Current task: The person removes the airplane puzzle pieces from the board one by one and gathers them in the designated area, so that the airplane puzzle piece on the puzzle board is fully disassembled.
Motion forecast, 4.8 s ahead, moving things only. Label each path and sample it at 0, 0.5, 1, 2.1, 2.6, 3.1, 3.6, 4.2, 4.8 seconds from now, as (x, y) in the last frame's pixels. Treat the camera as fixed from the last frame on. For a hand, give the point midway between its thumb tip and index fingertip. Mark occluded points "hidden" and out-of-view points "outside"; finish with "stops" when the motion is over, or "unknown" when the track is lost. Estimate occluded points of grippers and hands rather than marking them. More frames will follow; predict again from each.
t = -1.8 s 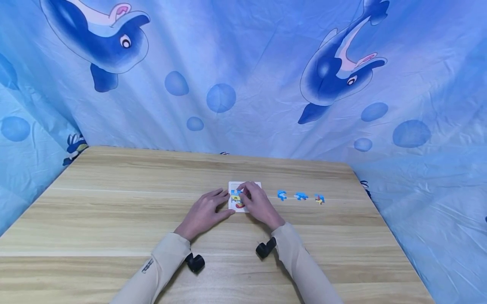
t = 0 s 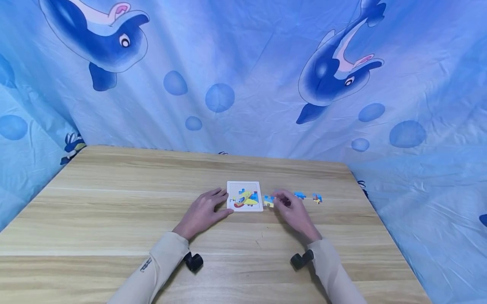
blue and yellow puzzle piece: (269, 201) (279, 208) (285, 212) (283, 213) (284, 211) hidden hidden (287, 212) (287, 212)
right hand: (270, 201) (279, 205) (284, 211) (284, 213) (284, 211) (273, 204) (254, 197) (241, 192) (239, 193)

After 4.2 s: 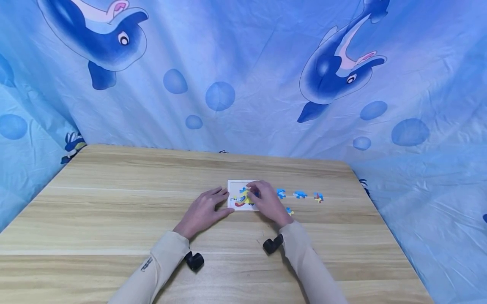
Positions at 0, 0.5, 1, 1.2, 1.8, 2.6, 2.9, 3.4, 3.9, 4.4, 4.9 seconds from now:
mostly yellow puzzle piece with blue tabs: (245, 194) (244, 193) (244, 192) (244, 192) (244, 191) (246, 190) (250, 191) (262, 193) (273, 197) (284, 203) (294, 205)
right hand: (242, 191) (239, 192) (240, 191) (240, 191) (240, 189) (242, 188) (248, 188) (259, 191) (271, 194) (281, 197) (293, 202)

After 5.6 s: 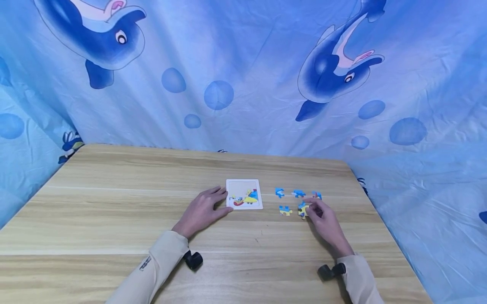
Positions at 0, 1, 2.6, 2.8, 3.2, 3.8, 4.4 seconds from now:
right hand: (302, 207) (303, 208) (259, 195) (251, 194) (246, 193) stops

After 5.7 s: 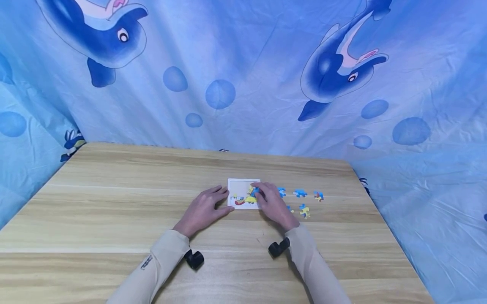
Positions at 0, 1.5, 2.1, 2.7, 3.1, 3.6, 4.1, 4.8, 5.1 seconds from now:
blue and yellow puzzle piece with red spot: (253, 191) (287, 198) (298, 199) (313, 205) (321, 210) stops
right hand: (249, 190) (284, 197) (297, 199) (314, 204) (321, 209) stops

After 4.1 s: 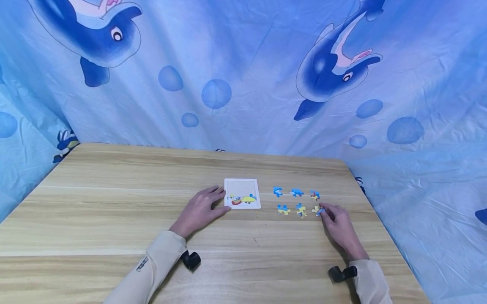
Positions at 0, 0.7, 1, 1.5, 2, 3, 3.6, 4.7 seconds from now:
right hand: (319, 210) (319, 210) (320, 209) (299, 203) (266, 198) (231, 198) (227, 200) (226, 197)

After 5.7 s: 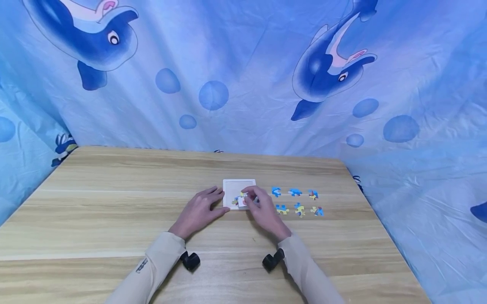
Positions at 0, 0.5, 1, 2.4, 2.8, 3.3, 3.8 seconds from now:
white corner puzzle piece with airplane nose: (243, 200) (257, 206) (272, 213) (286, 231) (286, 232) (286, 232) hidden
right hand: (239, 197) (254, 203) (269, 211) (283, 230) (286, 224) (278, 214) (258, 208)

